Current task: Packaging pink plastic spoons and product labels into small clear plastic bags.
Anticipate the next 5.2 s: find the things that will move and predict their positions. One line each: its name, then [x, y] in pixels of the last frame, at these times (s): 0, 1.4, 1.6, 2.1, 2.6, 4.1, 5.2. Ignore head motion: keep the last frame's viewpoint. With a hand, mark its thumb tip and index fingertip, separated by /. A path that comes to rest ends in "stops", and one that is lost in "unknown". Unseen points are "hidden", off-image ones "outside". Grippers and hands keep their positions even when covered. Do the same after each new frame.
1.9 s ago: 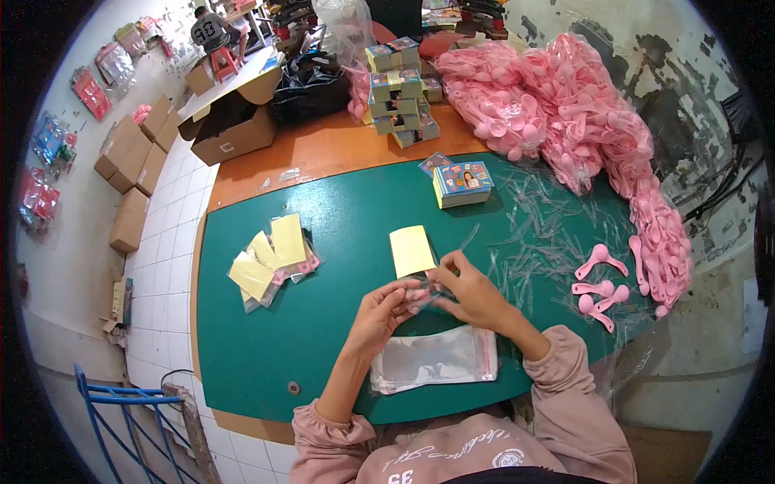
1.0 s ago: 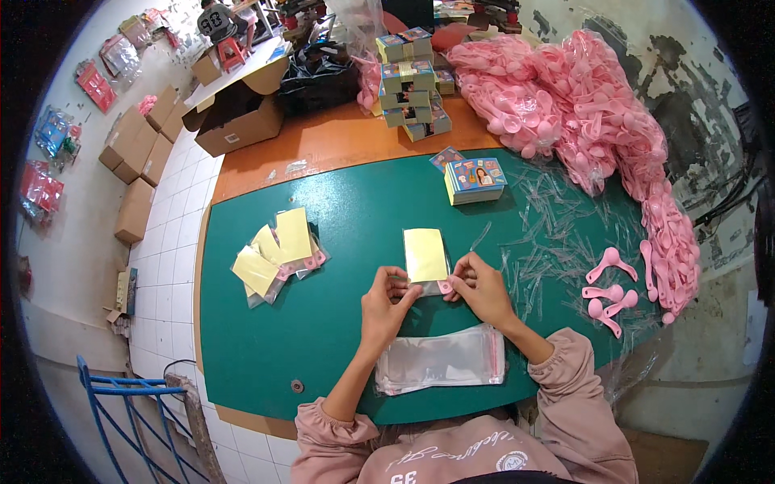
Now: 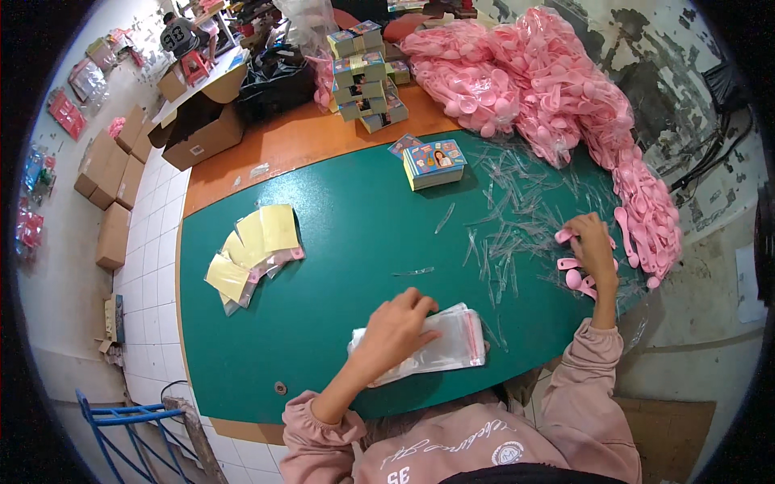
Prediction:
pink plastic spoon: [569, 234] [445, 264] [444, 258] [419, 281] [371, 295] [388, 312] [413, 301]
small clear plastic bag: [430, 341] [420, 297] [420, 298] [424, 283] [383, 269] [411, 293] [420, 288]
printed label with yellow back: [435, 157] [435, 157] [435, 157] [435, 157] [421, 160] [428, 277] [408, 283]
left hand: [434, 323]/[431, 307] [413, 286]/[415, 270] [410, 284]/[412, 271] [413, 272]/[424, 264] [371, 241]/[398, 246] [416, 270]/[411, 235] [403, 316]/[406, 270]
right hand: [576, 237]/[571, 230] [468, 245]/[472, 229] [465, 242]/[468, 229] [438, 246]/[433, 234] [431, 163]/[423, 171] [437, 262]/[425, 250] [438, 282]/[442, 273]

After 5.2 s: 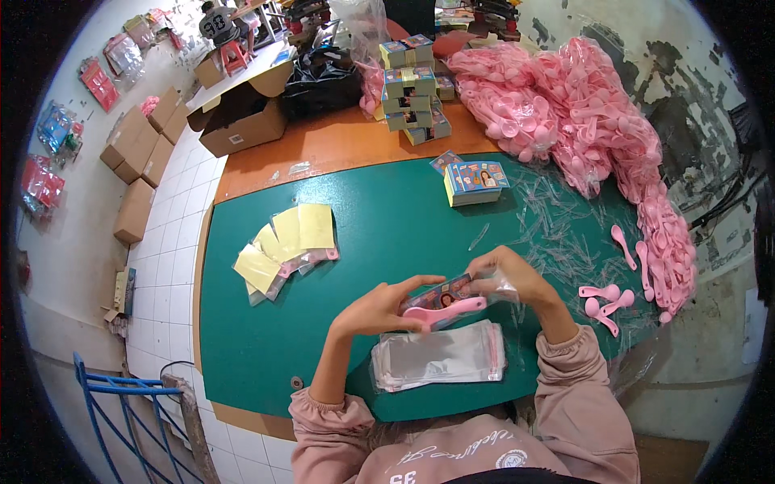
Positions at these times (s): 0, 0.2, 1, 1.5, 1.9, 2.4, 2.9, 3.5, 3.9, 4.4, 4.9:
pink plastic spoon: [444, 312] [449, 286] [447, 281] [446, 279] [444, 281] [447, 285] [444, 286] [441, 289] [439, 292] [437, 298] [436, 303]
small clear plastic bag: [451, 301] [452, 280] [429, 259] [433, 265] [430, 262] [432, 262] [429, 264] [414, 291] [406, 285] [419, 292] [402, 288]
printed label with yellow back: [441, 295] [445, 271] [429, 247] [432, 249] [430, 253] [431, 255] [428, 255] [411, 286] [403, 278] [417, 288] [397, 283]
left hand: [431, 326]/[439, 282] [415, 294]/[413, 261] [418, 302]/[409, 265] [424, 292]/[442, 287] [409, 292]/[426, 288] [426, 297]/[419, 291] [415, 285]/[406, 279] [413, 275]/[426, 267] [397, 266]/[408, 251] [419, 280]/[423, 255] [403, 300]/[402, 273]
right hand: [467, 297]/[471, 289] [467, 280]/[473, 273] [430, 316]/[432, 305] [552, 232]/[554, 222] [452, 295]/[454, 288] [450, 286]/[457, 283] [449, 287]/[463, 279] [446, 296]/[446, 289] [449, 307]/[453, 299] [450, 293]/[457, 289] [486, 278]/[482, 278]

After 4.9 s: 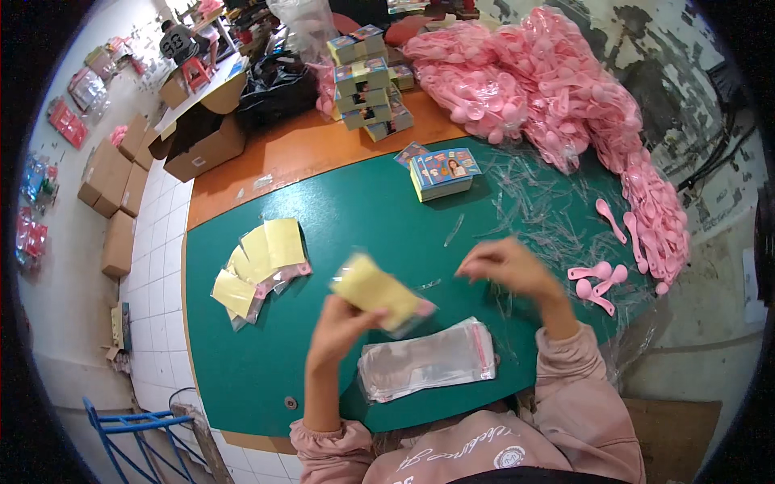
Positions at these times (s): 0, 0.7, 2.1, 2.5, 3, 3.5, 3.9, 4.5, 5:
pink plastic spoon: [419, 306] [264, 244] stops
small clear plastic bag: [381, 294] [249, 263] stops
printed label with yellow back: [375, 290] [245, 265] stops
pink plastic spoon: [610, 219] [588, 198] [448, 283] [452, 270] [445, 283] [429, 290] [397, 303] [396, 296] [397, 308]
small clear plastic bag: [427, 361] [437, 353] [426, 316] [429, 313] [432, 311] [421, 285] [400, 274] [401, 273] [411, 286]
printed label with yellow back: [444, 167] [444, 167] [444, 167] [444, 167] [444, 167] [444, 167] [443, 167] [426, 205] [443, 254]
left hand: [383, 307]/[380, 278] [452, 334]/[445, 321] [424, 303]/[427, 284] [425, 303]/[422, 280] [424, 294]/[424, 283] [410, 285]/[422, 288] [395, 253]/[419, 255] [391, 246]/[411, 249] [409, 263]/[421, 277]
right hand: [470, 273]/[465, 274] [603, 211]/[603, 205] [470, 251]/[476, 244] [475, 241]/[481, 234] [463, 254]/[470, 249] [444, 258]/[453, 248] [463, 163]/[464, 163] [460, 191]/[461, 187] [468, 229]/[466, 218]

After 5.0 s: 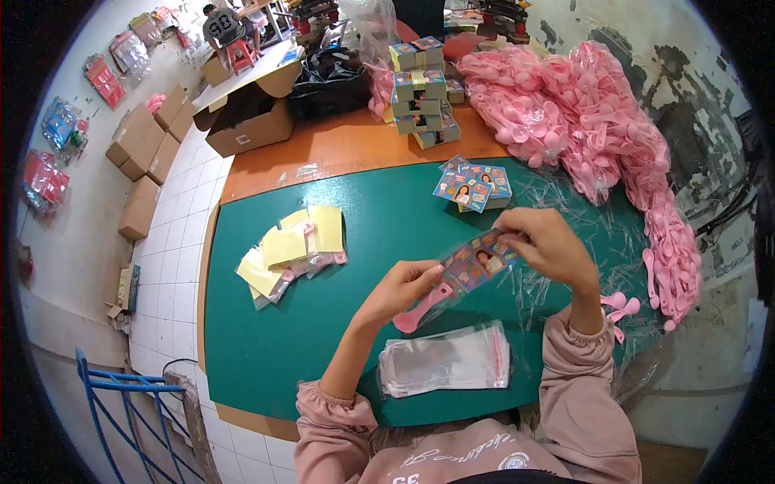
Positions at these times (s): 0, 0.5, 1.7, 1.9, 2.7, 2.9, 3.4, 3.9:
pink plastic spoon: [423, 309] [426, 321] [442, 278] hidden hidden hidden [454, 290] [459, 294]
small clear plastic bag: [441, 288] [448, 301] [433, 261] [435, 257] [440, 261] [439, 265] [446, 269] [444, 274]
printed label with yellow back: [477, 260] [463, 291] [435, 248] [437, 247] [440, 253] [438, 258] [445, 258] [444, 265]
left hand: [441, 267]/[449, 282] [454, 286]/[463, 286] [419, 300]/[412, 275] [405, 300]/[405, 281] [425, 302]/[428, 284] [427, 304]/[431, 285] [432, 299]/[443, 294] [429, 312]/[435, 307]
right hand: [502, 241]/[501, 231] [481, 279]/[485, 267] [451, 310]/[447, 294] [429, 319]/[426, 300] [433, 318]/[437, 308] [434, 322]/[436, 313] [587, 238]/[587, 225] [466, 305]/[467, 298]

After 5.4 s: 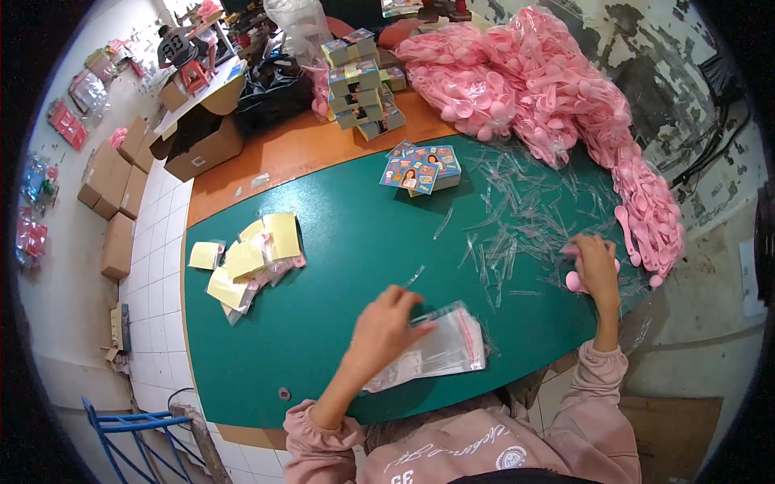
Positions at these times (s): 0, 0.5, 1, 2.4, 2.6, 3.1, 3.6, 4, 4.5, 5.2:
pink plastic spoon: [574, 250] [532, 245] [465, 286] [384, 307] [313, 274] [351, 289] [376, 303] [376, 308] [383, 312] [391, 309]
small clear plastic bag: [430, 345] [421, 339] [416, 329] [382, 289] [316, 251] [352, 265] [384, 285] [387, 281] [399, 287] [409, 291]
printed label with yellow back: [408, 175] [408, 175] [408, 175] [408, 175] [408, 175] [409, 165] [406, 253] [409, 258] [417, 267] [430, 276]
left hand: [415, 316]/[410, 301] [428, 316]/[421, 306] [423, 307]/[412, 287] [371, 272]/[404, 269] [298, 249]/[331, 236] [328, 248]/[354, 245] [374, 257]/[393, 260] [379, 260]/[398, 266] [389, 269]/[404, 277] [407, 281]/[411, 283]
right hand: [582, 254]/[577, 248] [553, 245]/[555, 231] [502, 267]/[513, 256] [562, 169]/[537, 165] [541, 144]/[535, 135] [424, 180]/[425, 159] [435, 227]/[409, 221] [445, 230]/[415, 221] [448, 244]/[421, 235] [460, 269]/[445, 256]

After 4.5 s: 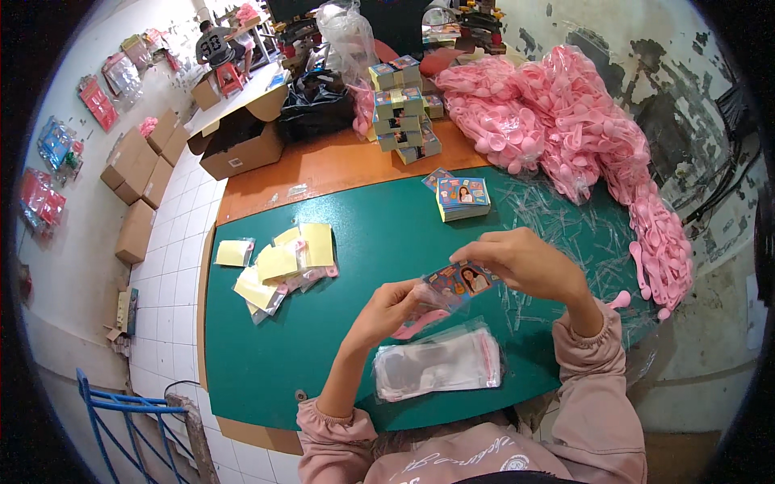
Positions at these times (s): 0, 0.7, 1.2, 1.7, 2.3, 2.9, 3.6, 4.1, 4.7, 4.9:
pink plastic spoon: [419, 323] [427, 322] [436, 332] [438, 309] [452, 298] [437, 292] [435, 296] [434, 298] [428, 303] [437, 301]
small clear plastic bag: [432, 302] [441, 307] [451, 313] [453, 293] [449, 290] [422, 276] [422, 276] [423, 282] [416, 291] [425, 287]
printed label with yellow back: [460, 282] [470, 291] [461, 295] [459, 284] [444, 282] [421, 262] [421, 265] [421, 269] [413, 274] [424, 270]
left hand: [421, 286]/[433, 295] [438, 298]/[440, 301] [446, 307]/[453, 285] [407, 318]/[410, 284] [411, 301]/[404, 279] [415, 327]/[398, 293] [418, 320]/[405, 283] [412, 317]/[410, 283] [410, 318]/[430, 316] [411, 316]/[431, 314]
right hand: [481, 267]/[458, 256] [490, 290]/[478, 277] [471, 301]/[465, 289] [477, 284]/[478, 275] [467, 283]/[471, 274] [433, 335]/[430, 320] [432, 330]/[433, 317] [447, 344]/[449, 333] [500, 298]/[501, 265] [458, 332]/[459, 313]

